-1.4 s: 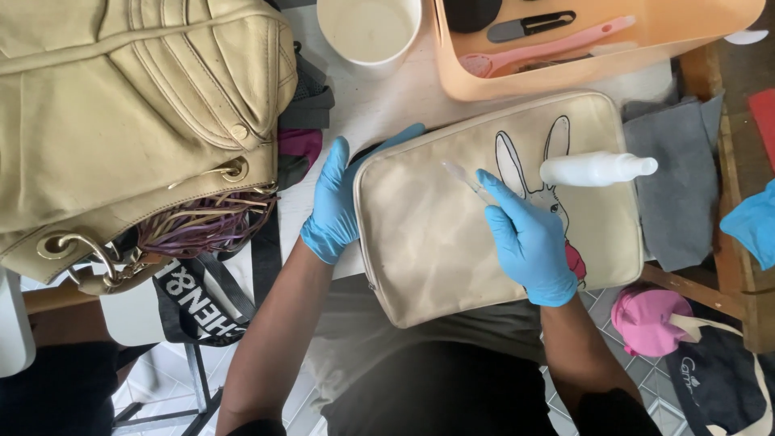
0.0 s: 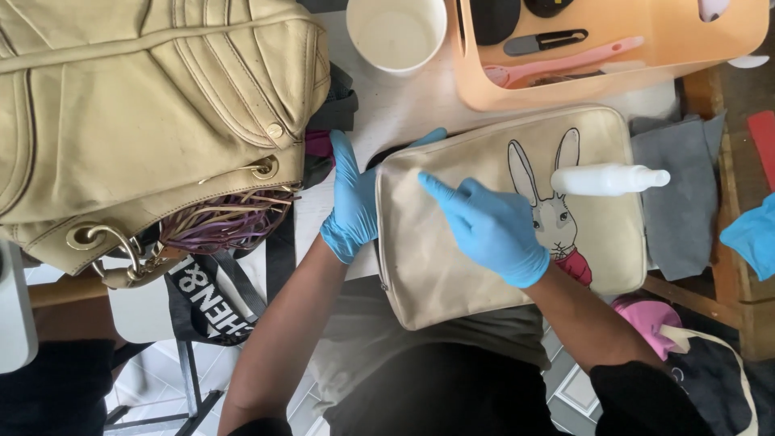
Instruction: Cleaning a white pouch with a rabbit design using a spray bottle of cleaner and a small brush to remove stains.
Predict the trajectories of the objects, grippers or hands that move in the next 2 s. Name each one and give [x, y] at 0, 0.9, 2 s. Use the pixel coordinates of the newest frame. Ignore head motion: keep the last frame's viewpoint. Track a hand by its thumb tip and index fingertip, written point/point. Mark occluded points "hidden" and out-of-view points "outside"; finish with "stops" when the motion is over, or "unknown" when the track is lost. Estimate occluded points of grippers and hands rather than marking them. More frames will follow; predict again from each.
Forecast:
small clear brush: [419, 178] [410, 184] [449, 182]
left hand: [336, 128]/[440, 136] [343, 131]/[404, 133] [341, 151]/[448, 133]
right hand: [463, 194]/[422, 174] [441, 202]/[408, 181] [472, 195]/[463, 182]

